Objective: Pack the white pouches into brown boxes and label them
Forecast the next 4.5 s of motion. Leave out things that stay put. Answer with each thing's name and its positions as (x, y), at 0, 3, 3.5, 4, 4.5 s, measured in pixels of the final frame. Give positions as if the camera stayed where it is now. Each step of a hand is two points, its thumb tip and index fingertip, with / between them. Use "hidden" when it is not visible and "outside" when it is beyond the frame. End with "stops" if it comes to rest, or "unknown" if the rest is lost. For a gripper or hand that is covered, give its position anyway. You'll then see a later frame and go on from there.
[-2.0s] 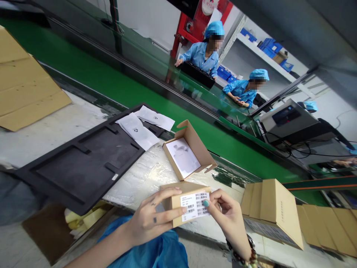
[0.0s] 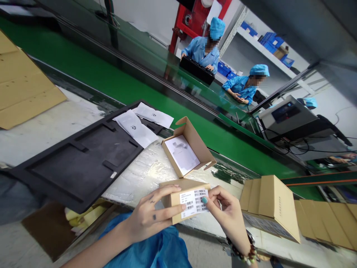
white barcode label: (194, 203) hidden (311, 236) stops
brown cardboard box: (186, 150) (199, 173) (198, 165) stops
white pouch: (136, 128) (164, 152) (193, 188) (191, 189) (186, 175)
left hand: (174, 211)/(184, 208) (160, 168)/(159, 160) (184, 185)/(176, 188) (181, 209)/(187, 198) (178, 180)/(181, 165)
right hand: (205, 197)/(208, 203) (158, 194)/(167, 176) (184, 191)/(187, 182) (193, 191)/(193, 194) (192, 186)/(192, 174)

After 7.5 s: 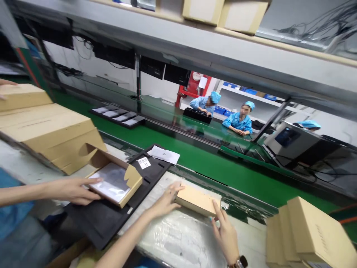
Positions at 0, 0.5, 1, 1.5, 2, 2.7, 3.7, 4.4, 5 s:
brown cardboard box: (198, 201) (201, 213) (201, 213) (201, 213) (201, 213) (201, 213) (201, 213) (202, 236) (181, 227)
white barcode label: (144, 162) (144, 162) (144, 160) (183, 220) (185, 246) (191, 249) (228, 213) (249, 241) (200, 242)
right hand: (216, 217)/(216, 201) (152, 167)/(154, 166) (141, 162)/(144, 162) (192, 216)/(188, 210) (204, 235)/(200, 240) (199, 247)/(194, 241) (229, 231)/(227, 218) (258, 249)/(248, 239) (204, 226)/(206, 234)

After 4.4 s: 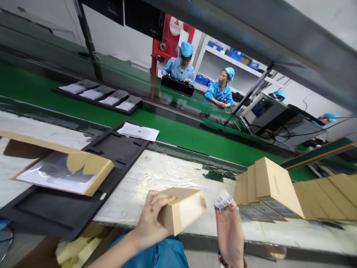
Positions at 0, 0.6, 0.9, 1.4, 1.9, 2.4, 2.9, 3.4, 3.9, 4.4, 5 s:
brown cardboard box: (181, 208) (158, 208) (156, 208) (156, 207) (156, 207) (156, 208) (156, 207) (156, 207) (156, 207) (157, 205) (158, 205)
white barcode label: (224, 200) (174, 210) (163, 207) (162, 205) (162, 206) (162, 206) (162, 206) (162, 206) (161, 206) (163, 205) (166, 204)
left hand: (175, 216)/(174, 200) (161, 225)/(152, 209) (160, 228)/(147, 216) (159, 228)/(151, 217) (157, 227)/(151, 218) (157, 226)/(153, 217) (157, 226)/(154, 217) (158, 226)/(155, 217) (156, 225)/(155, 217) (156, 222)/(158, 227) (157, 221)/(151, 216)
right hand: (231, 207)/(223, 200) (183, 200)/(186, 206) (174, 197)/(177, 203) (173, 196)/(176, 202) (173, 197)/(177, 203) (173, 197)/(176, 204) (172, 197)/(176, 203) (172, 197)/(176, 204) (173, 198)/(174, 204) (173, 201)/(173, 203) (178, 197)/(180, 201)

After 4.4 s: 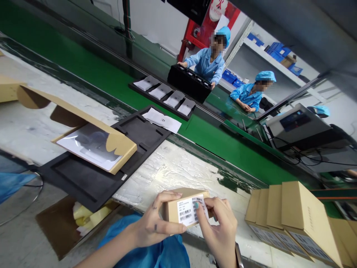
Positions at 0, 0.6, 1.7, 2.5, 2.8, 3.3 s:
left hand: (177, 222)/(183, 230) (178, 221)/(178, 217) (179, 220)/(181, 219) (178, 220)/(181, 219) (178, 220)/(181, 219) (176, 219)/(182, 227)

